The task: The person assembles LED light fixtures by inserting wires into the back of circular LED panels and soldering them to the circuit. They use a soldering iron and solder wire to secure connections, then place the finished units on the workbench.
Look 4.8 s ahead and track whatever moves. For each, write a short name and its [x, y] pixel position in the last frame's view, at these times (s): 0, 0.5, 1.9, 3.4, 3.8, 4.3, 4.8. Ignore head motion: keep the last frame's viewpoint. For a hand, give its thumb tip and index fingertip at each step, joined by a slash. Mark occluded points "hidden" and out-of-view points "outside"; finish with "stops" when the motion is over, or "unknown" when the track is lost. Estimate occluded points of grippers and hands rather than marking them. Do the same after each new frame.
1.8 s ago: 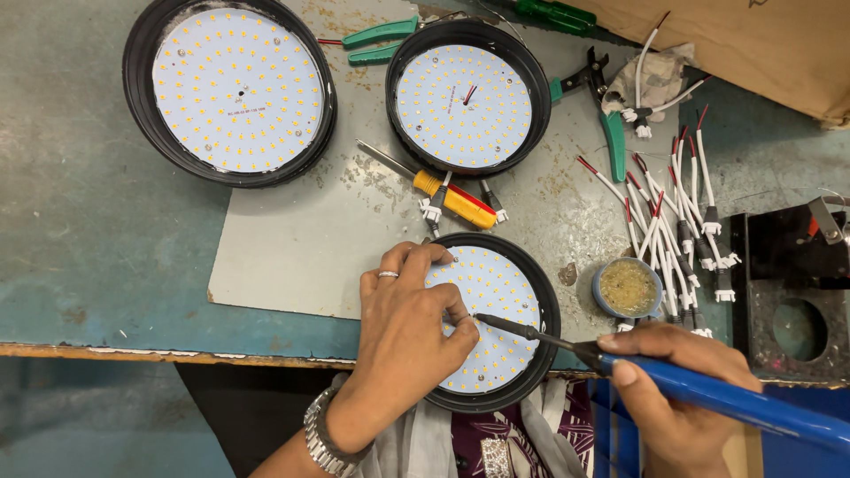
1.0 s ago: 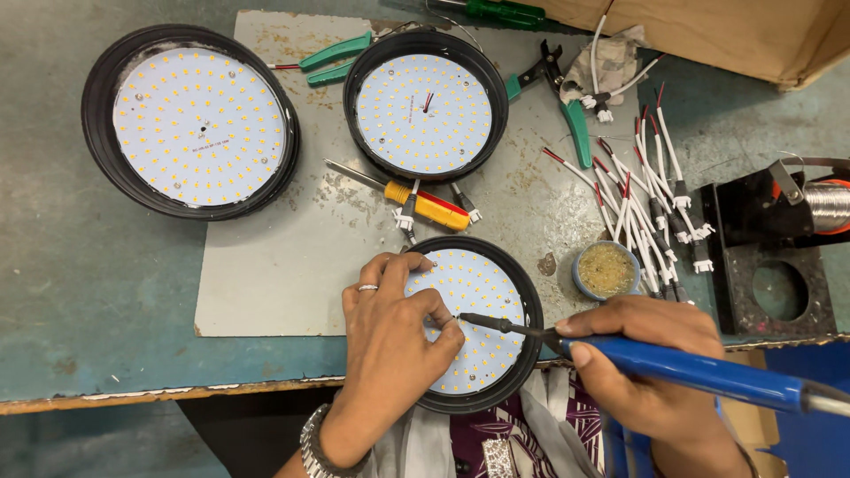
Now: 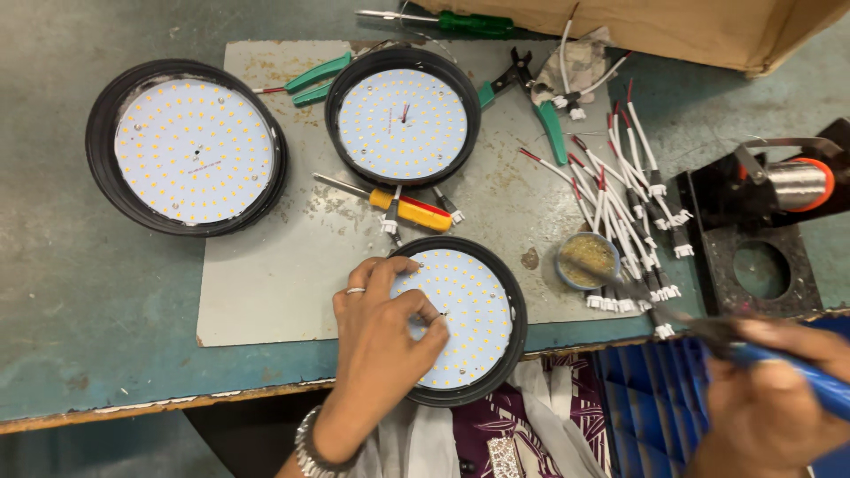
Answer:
blue soldering iron: [744, 353] hidden [679, 360] [547, 315] [544, 286] [544, 275] [557, 279]
round black LED fixture: [445, 319] [499, 365] hidden hidden hidden hidden hidden
round black LED fixture: [402, 118] [402, 118] [451, 299] [440, 332] [444, 329] stops
left hand: [437, 326]/[427, 319] [447, 311]/[467, 260] [451, 391]/[459, 374] [434, 350]/[427, 350] [446, 339]/[436, 335] [436, 341]/[437, 332] [436, 320]/[446, 297]
right hand: [776, 360]/[766, 340] outside [675, 392]/[674, 352] [507, 337]/[525, 326] [516, 324]/[534, 307] [516, 305]/[524, 285] [519, 309]/[540, 286]

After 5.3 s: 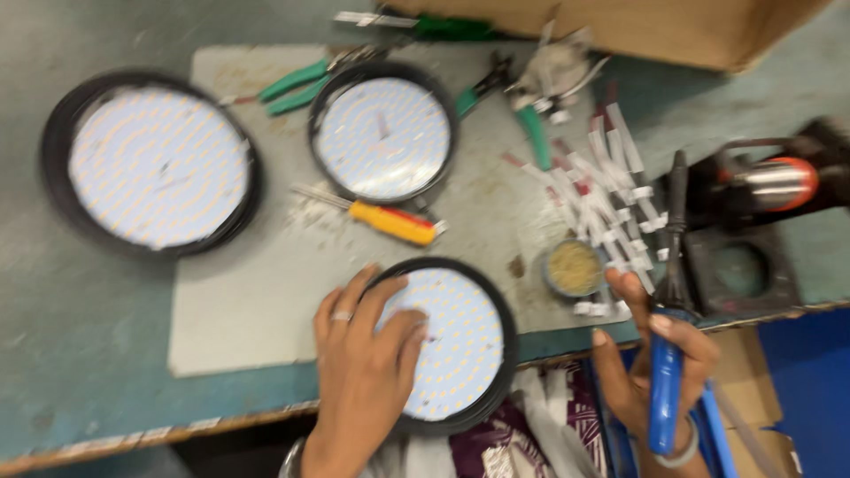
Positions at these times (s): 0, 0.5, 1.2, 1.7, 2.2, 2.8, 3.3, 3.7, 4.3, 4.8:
blue soldering iron: [669, 319] [624, 257] [541, 291] [541, 284] [545, 285] [542, 284] [668, 222] [665, 253] [690, 236] [625, 146]
round black LED fixture: [433, 343] [429, 346] [447, 340] [448, 338] [449, 338] [449, 340] [446, 339] [446, 340] [441, 337] [442, 332]
small blue flux tin: [574, 268] [575, 268] [483, 335] [474, 340] [477, 341] [477, 338] [570, 255] [564, 260] stops
left hand: [418, 337]/[418, 327] [434, 354]/[430, 346] [439, 349]/[442, 344] [450, 343]/[445, 338] [447, 339]/[443, 337] [446, 344]/[444, 336] [439, 342]/[434, 345] [434, 344]/[430, 347] [429, 351]/[423, 344] [429, 348]/[421, 341]
right hand: [594, 329]/[652, 320] [553, 298]/[611, 261] [498, 366]/[518, 310] [499, 376]/[524, 306] [502, 379]/[528, 305] [499, 376]/[525, 302] [572, 292]/[654, 230] [615, 288]/[650, 251] [683, 216]/[678, 215] [603, 127]/[602, 137]

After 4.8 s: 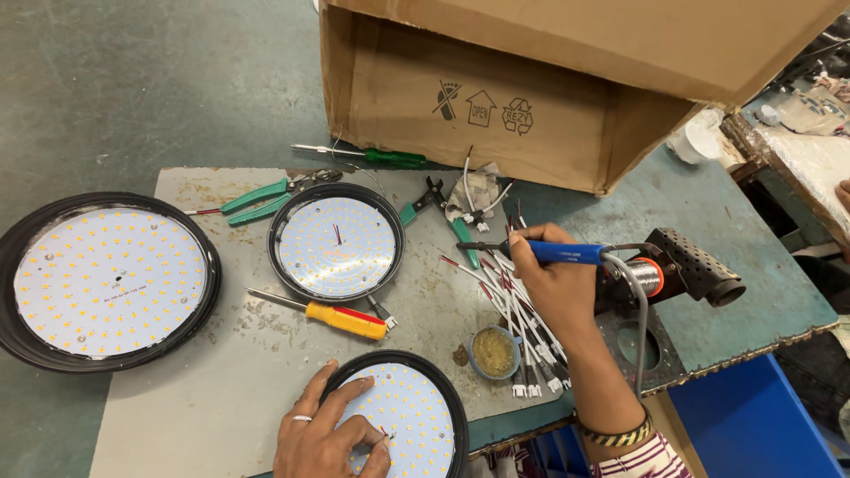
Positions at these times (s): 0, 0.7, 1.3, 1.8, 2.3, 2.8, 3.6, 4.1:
blue soldering iron: [534, 251] [578, 258] [570, 406] [563, 406] [568, 401] [568, 393] [570, 391] [605, 377]
left hand: [377, 450]/[369, 443] [384, 440]/[376, 438] [389, 439]/[382, 446] [390, 441]/[381, 448] [391, 441]/[382, 448] [391, 441]/[382, 448] [392, 441]/[383, 448] [382, 466]/[365, 440]
right hand: [516, 236]/[516, 243] [564, 241]/[558, 246] [548, 395]/[544, 389] [538, 397]/[537, 392] [548, 388]/[544, 384] [551, 383]/[547, 377] [550, 377]/[547, 374] [617, 368]/[609, 370]

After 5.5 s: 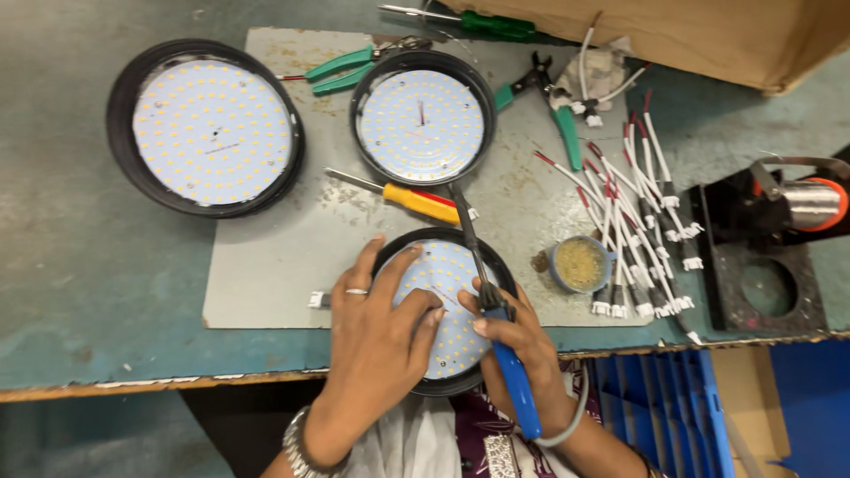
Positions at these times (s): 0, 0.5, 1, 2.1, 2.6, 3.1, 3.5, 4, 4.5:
blue soldering iron: [495, 316] [516, 326] [522, 326] [605, 285] [558, 273] [549, 278] [549, 278] [697, 210] [693, 290]
round black LED fixture: [438, 311] [445, 314] [446, 315] [451, 314] stops
small blue flux tin: [579, 264] [579, 264] [579, 264] [522, 317] [493, 313] [490, 314] [490, 310] [589, 228] [573, 234]
left hand: [435, 314]/[430, 302] [433, 327]/[447, 316] [442, 328]/[439, 324] [444, 326]/[443, 319] [456, 315]/[451, 314] [455, 317]/[450, 315] [454, 316]/[449, 314] [449, 317]/[442, 317] [444, 318]/[439, 318]
right hand: [488, 340]/[480, 325] [497, 352]/[500, 333] [496, 351]/[506, 332] [519, 354]/[582, 300] [503, 350]/[537, 291] [499, 348]/[528, 302] [497, 346]/[526, 299] [574, 261]/[675, 219] [688, 339]/[715, 283]

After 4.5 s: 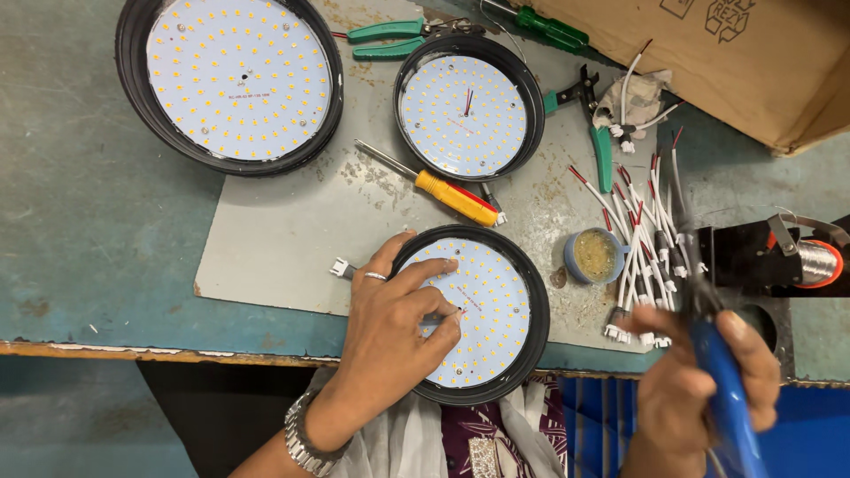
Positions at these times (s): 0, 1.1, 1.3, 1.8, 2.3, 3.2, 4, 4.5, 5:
blue soldering iron: [708, 332] [644, 379] [645, 376] [638, 376] [652, 375] hidden outside [754, 441] [616, 351]
round black LED fixture: [464, 313] [466, 313] [467, 313] [468, 314] [468, 313] [583, 394] outside outside hidden
round black LED fixture: [467, 112] [467, 112] [467, 112] [467, 112] [467, 112] [467, 112] [467, 112] [455, 89] [467, 311]
left hand: [451, 320]/[445, 319] [452, 315]/[444, 317] [453, 314]/[445, 318] [453, 314]/[443, 320] [454, 316]/[444, 321] [566, 322]/[594, 288] [620, 317]/[639, 288] [473, 143]/[470, 141] [435, 400]/[443, 384]
right hand: [698, 377]/[728, 328] [623, 371]/[636, 339] [621, 362]/[623, 337] [610, 365]/[611, 336] [633, 362]/[634, 340] outside outside outside/[762, 435] [573, 371]/[607, 352]

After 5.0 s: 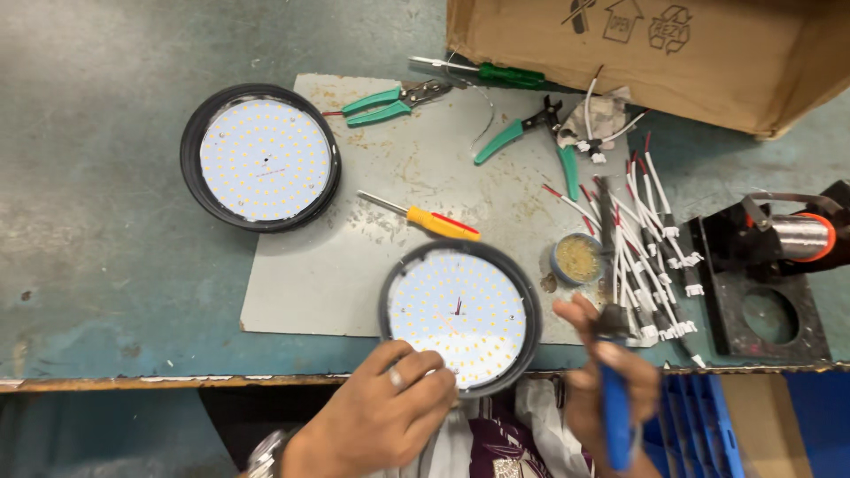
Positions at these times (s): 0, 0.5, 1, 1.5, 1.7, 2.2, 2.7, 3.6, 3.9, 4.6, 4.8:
blue soldering iron: [612, 343] [611, 323] [597, 333] [595, 335] [592, 337] [591, 329] [576, 324] [549, 318] stops
stained off-white rag: [595, 119] [595, 119] [595, 119] [599, 116] [582, 101] [473, 307] [483, 305] [436, 179] stops
white wire with connector: [615, 135] [618, 134] [569, 151] stops
left hand: [446, 405]/[451, 389] [563, 151]/[591, 148] [508, 145]/[517, 130] [571, 103]/[570, 95] [566, 87]/[546, 78] [458, 316]/[464, 288] [470, 313]/[454, 306] [452, 315]/[459, 294] [459, 319]/[453, 316] [467, 331]/[476, 319] [472, 328]/[467, 323]
right hand: [577, 368]/[603, 344] [537, 333]/[602, 324] [525, 336]/[586, 334] [524, 338]/[581, 337] [525, 344]/[580, 341] [525, 339]/[583, 332] [512, 343]/[565, 324] [512, 349]/[537, 320] stops

